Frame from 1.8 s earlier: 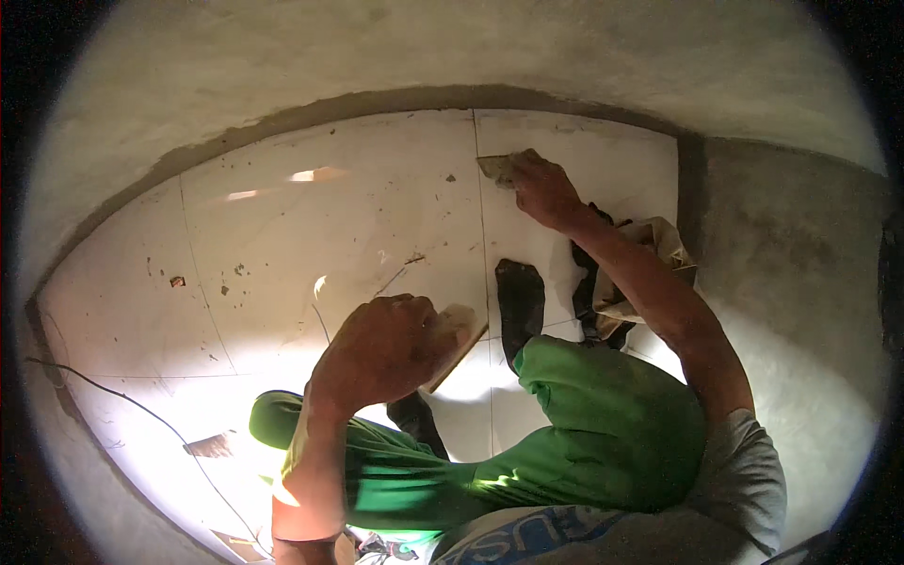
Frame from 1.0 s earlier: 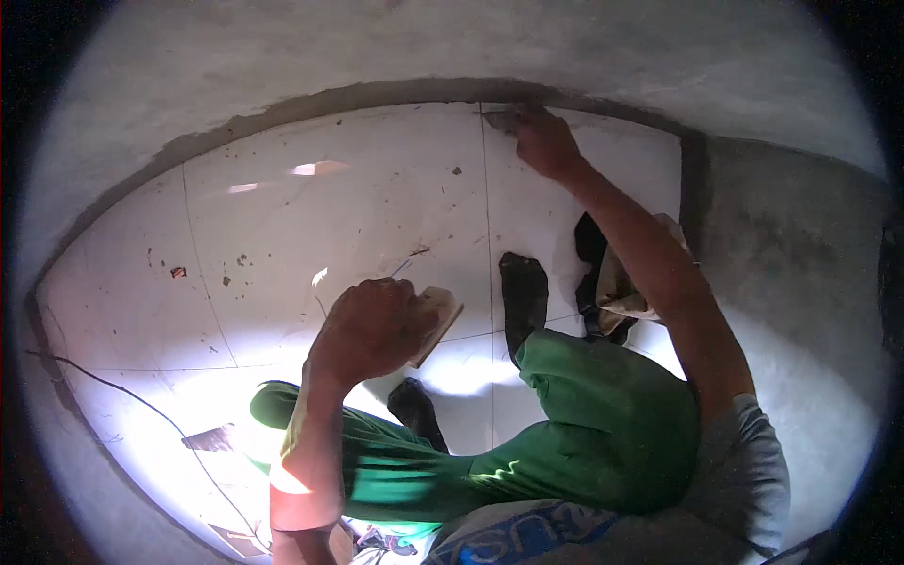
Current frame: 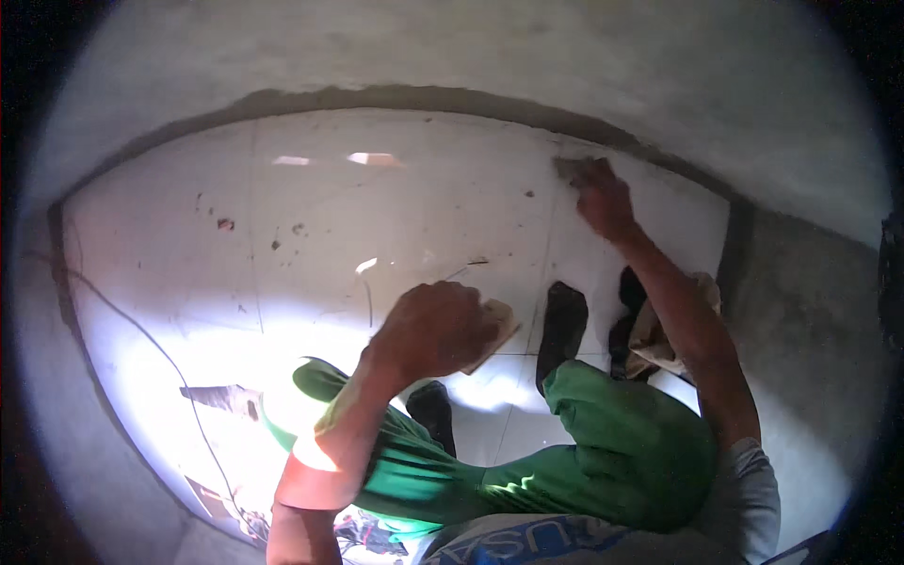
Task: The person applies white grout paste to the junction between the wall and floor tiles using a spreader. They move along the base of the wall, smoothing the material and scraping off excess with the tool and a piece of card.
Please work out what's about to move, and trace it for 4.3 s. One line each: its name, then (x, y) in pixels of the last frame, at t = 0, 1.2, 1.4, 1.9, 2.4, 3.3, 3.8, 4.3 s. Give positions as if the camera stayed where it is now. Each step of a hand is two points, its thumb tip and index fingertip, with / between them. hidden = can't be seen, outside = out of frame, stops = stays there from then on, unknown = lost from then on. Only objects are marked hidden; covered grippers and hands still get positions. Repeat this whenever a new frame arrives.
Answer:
thin gray rectangular scraper card: (572, 171) (381, 276) (381, 276) (463, 201) (438, 268) (438, 268) (438, 268) (435, 281)
yellow-edged grout spreader: (490, 333) (404, 508) (419, 498) (414, 492) (409, 435) (351, 280) (374, 257) (322, 286)
left hand: (501, 328)/(470, 333) (402, 521)/(403, 492) (409, 511)/(399, 495) (418, 547)/(396, 484) (403, 425)/(395, 425) (351, 288)/(352, 274) (379, 265)/(362, 258) (309, 297)/(318, 271)
right hand: (578, 196)/(575, 171) (393, 113)/(358, 100) (383, 110)/(347, 99) (510, 159)/(483, 133) (442, 157)/(424, 118) (347, 169)/(324, 157) (349, 176)/(338, 148) (461, 291)/(425, 269)

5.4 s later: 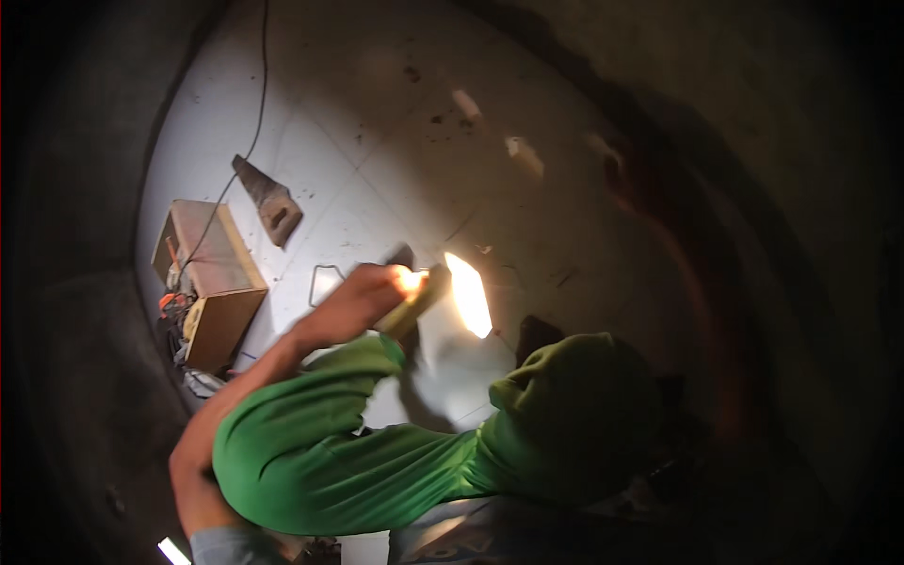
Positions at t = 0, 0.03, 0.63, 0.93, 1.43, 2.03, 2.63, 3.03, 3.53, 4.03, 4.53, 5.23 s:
thin gray rectangular scraper card: (602, 148) (618, 140) (505, 117) (537, 89) (434, 37) (474, 45) (468, 33) (492, 3) (484, 33) (488, 35) (494, 21) (560, 162)
yellow-edged grout spreader: (412, 299) (418, 290) (513, 242) (535, 147) (394, 72) (351, 102) (340, 101) (348, 93) (344, 98) (341, 100) (346, 98) (428, 54)
left hand: (421, 276)/(418, 292) (414, 267)/(415, 286) (534, 219)/(494, 241) (519, 118)/(504, 153) (390, 57)/(408, 78) (344, 101)/(357, 109) (329, 97)/(346, 106) (331, 92)/(348, 101) (333, 95)/(349, 104) (330, 95)/(347, 102) (332, 95)/(349, 103) (416, 53)/(421, 58)
right hand: (607, 167)/(602, 146) (618, 148)/(613, 126) (535, 115)/(525, 100) (516, 114)/(510, 101) (437, 50)/(434, 40) (480, 51)/(471, 37) (479, 37)/(463, 23) (479, 27)/(471, 17) (487, 41)/(480, 30) (492, 40)/(499, 39) (491, 35)/(490, 23) (567, 167)/(563, 167)

